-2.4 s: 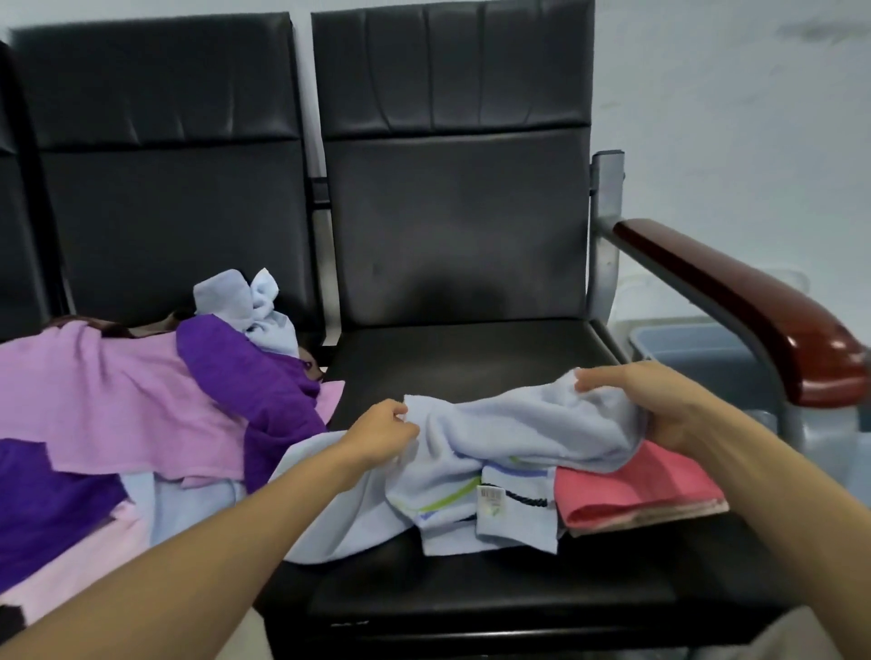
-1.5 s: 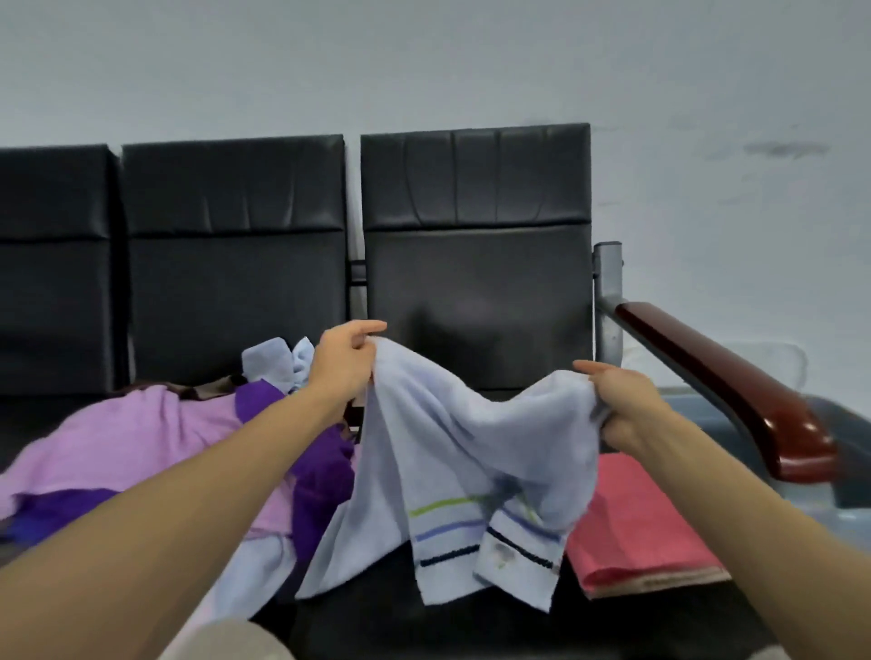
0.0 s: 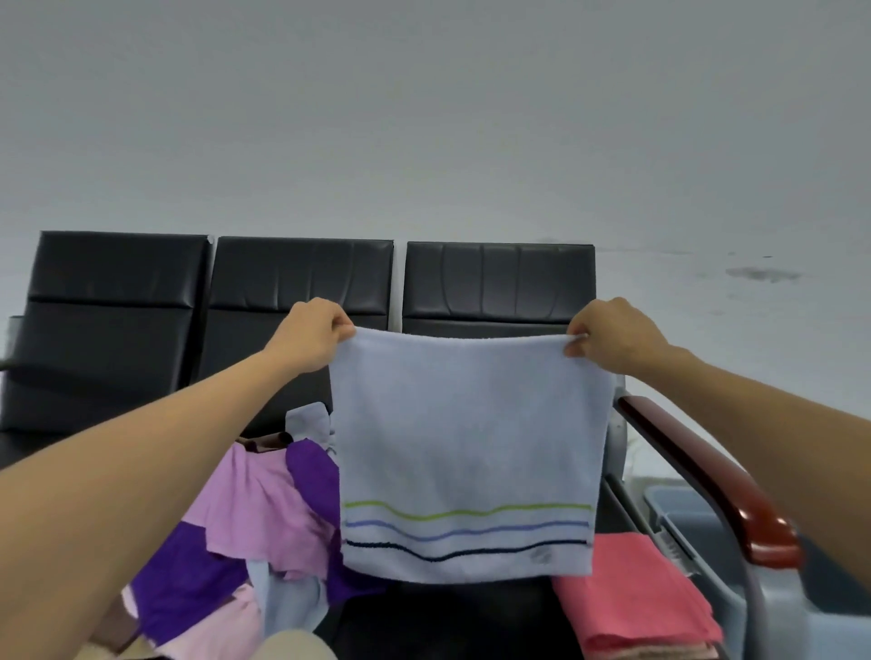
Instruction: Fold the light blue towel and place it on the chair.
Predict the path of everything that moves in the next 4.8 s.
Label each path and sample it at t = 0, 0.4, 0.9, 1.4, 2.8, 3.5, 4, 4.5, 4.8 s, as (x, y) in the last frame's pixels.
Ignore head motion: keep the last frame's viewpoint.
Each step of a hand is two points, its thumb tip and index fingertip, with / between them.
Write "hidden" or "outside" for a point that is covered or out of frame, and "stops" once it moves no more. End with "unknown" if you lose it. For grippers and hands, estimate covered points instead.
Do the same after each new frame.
light blue striped towel: (470, 456) (485, 468) (466, 473) (453, 542) (438, 611) (418, 610) (454, 600) (487, 609) (480, 611)
left hand: (351, 323)/(350, 326) (361, 358)/(362, 352) (326, 335)/(327, 347) (343, 415)/(353, 420) (372, 556)/(341, 535) (360, 527)/(352, 524) (462, 508)/(467, 507) (470, 549)/(470, 532) (431, 590)/(407, 599)
right hand: (568, 344)/(569, 347) (589, 335)/(593, 340) (595, 367)/(603, 368) (544, 442)/(550, 441) (491, 630)/(488, 620) outside/(448, 608) (485, 543)/(457, 572) (539, 603)/(546, 606) (521, 605)/(544, 613)

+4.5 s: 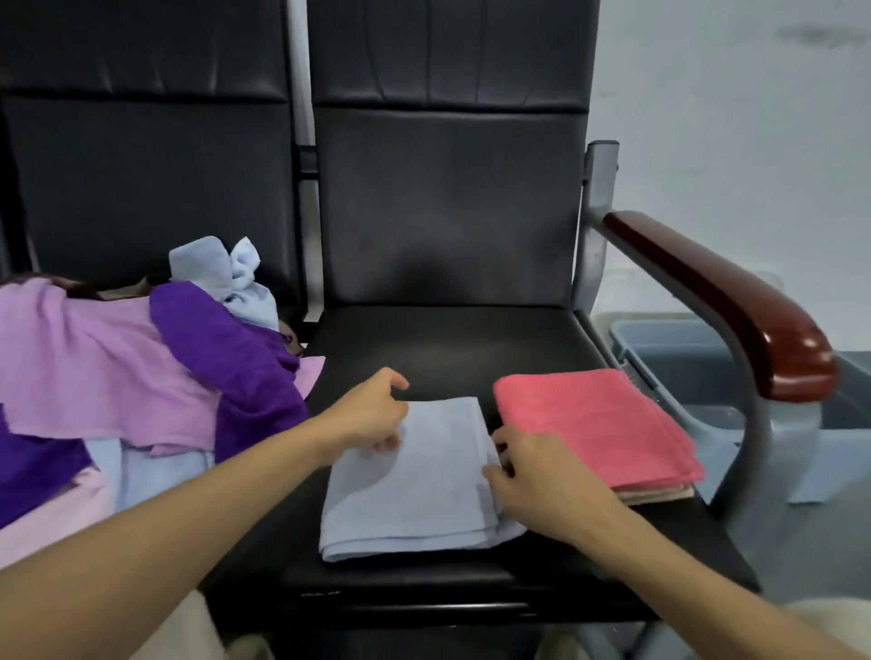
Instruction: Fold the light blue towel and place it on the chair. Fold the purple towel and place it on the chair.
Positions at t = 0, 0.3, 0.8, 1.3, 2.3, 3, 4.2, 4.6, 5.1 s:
light blue striped towel: (415, 480) (410, 478) (397, 476) (519, 382) (580, 424) stops
dark purple towel: (238, 365) (238, 365) (238, 365) (238, 365) (238, 365) (323, 375) (390, 399) (409, 392) (383, 362)
left hand: (404, 403)/(406, 382) (354, 451)/(325, 462) (355, 440)/(349, 436) (463, 357)/(451, 354) (211, 364)/(222, 367) (235, 357)/(243, 355) (368, 357)/(368, 357) (308, 353)/(318, 352) (232, 293)/(248, 296)
right hand: (489, 460)/(496, 462) (466, 461)/(495, 467) (431, 468)/(439, 445) (576, 359)/(576, 320) (307, 357)/(322, 336) (343, 289)/(344, 290) (473, 343)/(470, 342) (534, 314)/(513, 316) (497, 302)/(486, 302)

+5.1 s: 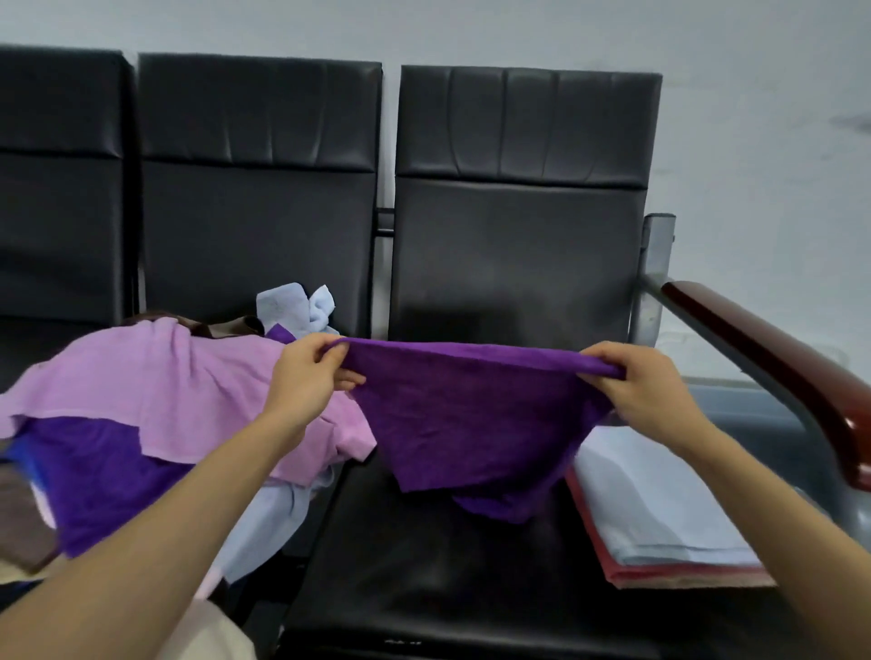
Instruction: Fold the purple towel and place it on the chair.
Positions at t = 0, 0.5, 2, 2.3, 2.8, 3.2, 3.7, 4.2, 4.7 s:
dark purple towel: (476, 419) (454, 322) (446, 504) (441, 501) (428, 510) (427, 515) (426, 514) (489, 531) (487, 522)
left hand: (338, 344)/(353, 348) (307, 248)/(325, 247) (365, 438)/(350, 434) (351, 483)/(359, 422) (333, 501)/(352, 481) (347, 516)/(361, 480) (359, 465)/(377, 420) (491, 486)/(501, 433) (464, 460)/(483, 453)
right hand: (577, 370)/(568, 369) (585, 280)/(587, 306) (514, 498)/(507, 459) (471, 553)/(456, 494) (473, 571)/(447, 505) (478, 581)/(448, 509) (441, 584)/(417, 508) (572, 452)/(565, 442) (553, 480)/(560, 486)

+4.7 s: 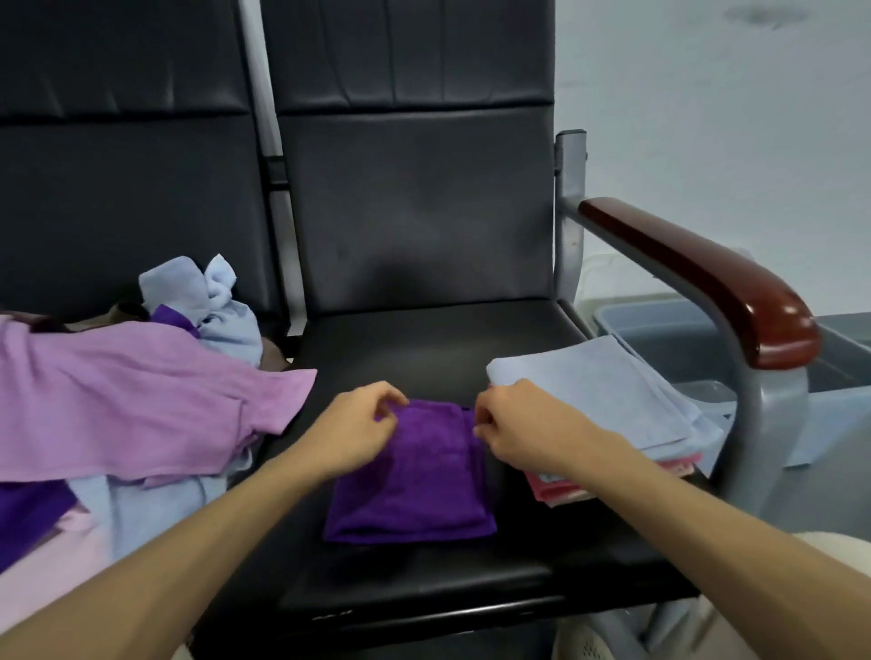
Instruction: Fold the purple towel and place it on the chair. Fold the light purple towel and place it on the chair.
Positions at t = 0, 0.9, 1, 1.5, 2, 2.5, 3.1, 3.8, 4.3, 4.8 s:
dark purple towel: (415, 474) (380, 442) (402, 408) (620, 363) (629, 385) hidden hidden hidden hidden hidden
light purple towel: (116, 401) (116, 401) (116, 401) (116, 401) (116, 401) (116, 401) (62, 389) (123, 432) (132, 424) (125, 418)
left hand: (386, 415)/(406, 405) (351, 414)/(342, 411) (359, 386)/(351, 382) (531, 356)/(522, 356) (412, 385)/(408, 371) (46, 413)/(67, 396) (10, 445)/(2, 449) outside outside outside
right hand: (478, 417)/(487, 422) (428, 410)/(438, 394) (453, 379)/(454, 357) (654, 335)/(654, 305) (511, 356)/(504, 316) (153, 393)/(179, 379) (124, 350)/(105, 359) (74, 351)/(104, 354) (112, 346)/(104, 364) outside/(30, 288)

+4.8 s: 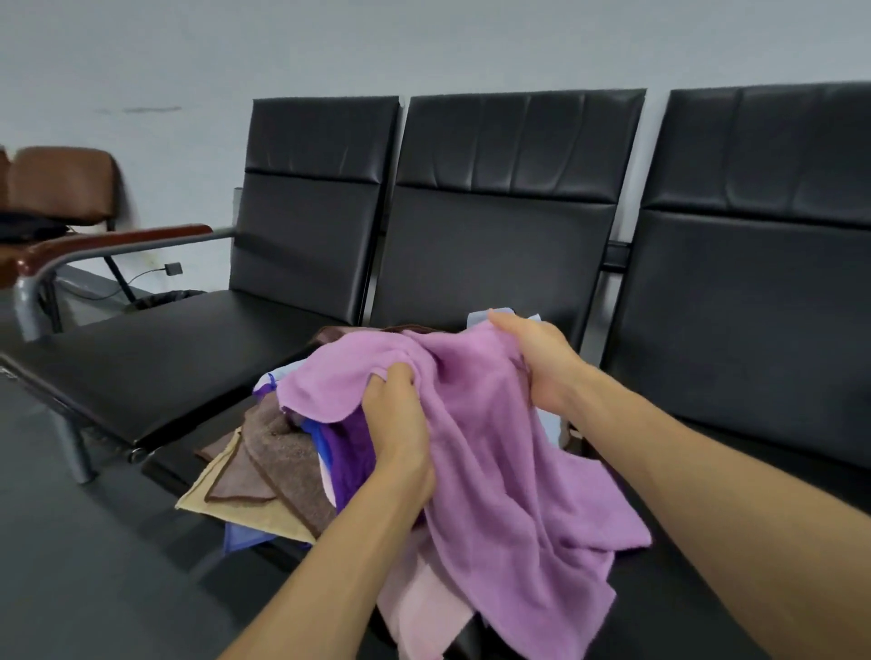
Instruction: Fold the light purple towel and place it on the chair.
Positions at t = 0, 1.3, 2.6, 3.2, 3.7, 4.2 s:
light purple towel: (476, 442) outside outside outside outside (811, 601)
left hand: (401, 365)/(412, 368) outside (864, 194)/(828, 188) (744, 138)/(777, 150) (677, 180)/(695, 163) (574, 353)/(598, 359)

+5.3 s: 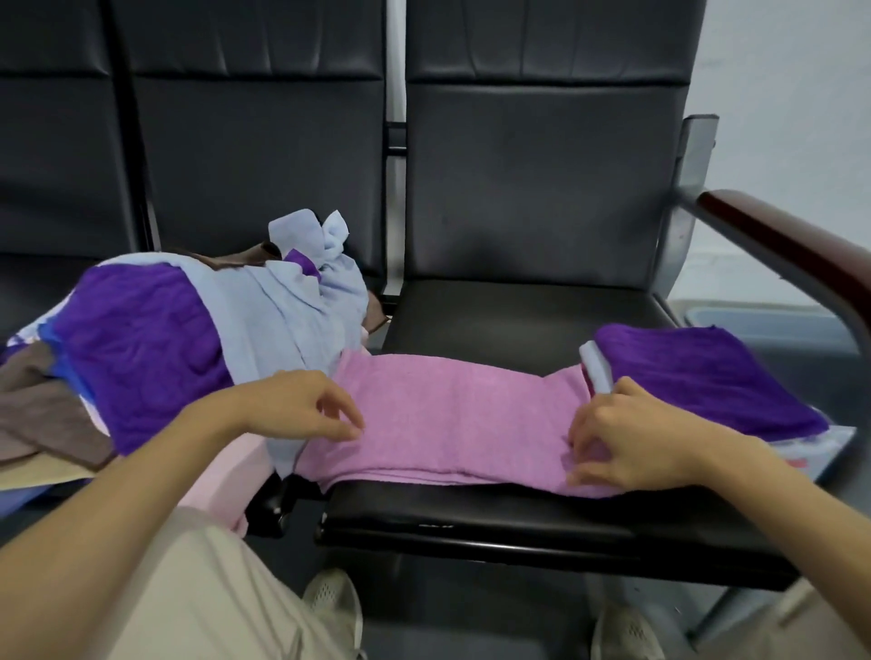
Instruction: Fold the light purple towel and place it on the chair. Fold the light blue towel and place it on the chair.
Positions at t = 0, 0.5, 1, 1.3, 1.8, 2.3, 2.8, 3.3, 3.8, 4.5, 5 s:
light purple towel: (456, 422) (448, 426) (445, 429) (434, 429) (487, 429) (513, 432) (502, 432) (486, 429) (633, 323) (698, 369) (653, 359)
left hand: (360, 435)/(365, 433) (362, 368)/(371, 355) (374, 378)/(372, 338) (376, 348)/(392, 326) (500, 339)/(509, 318) (474, 371)/(479, 361) (458, 421)/(433, 425) (452, 415)/(441, 395) (566, 310)/(552, 289) (619, 356)/(593, 334) (307, 324)/(322, 319)
right hand: (560, 470)/(573, 457) (498, 467)/(484, 411) (506, 471)/(491, 416) (477, 473)/(469, 418) (520, 362)/(477, 384) (578, 439)/(579, 409) (536, 428)/(568, 430) (513, 417)/(532, 395) (683, 305)/(697, 266) (750, 350)/(757, 322) (408, 343)/(411, 317)

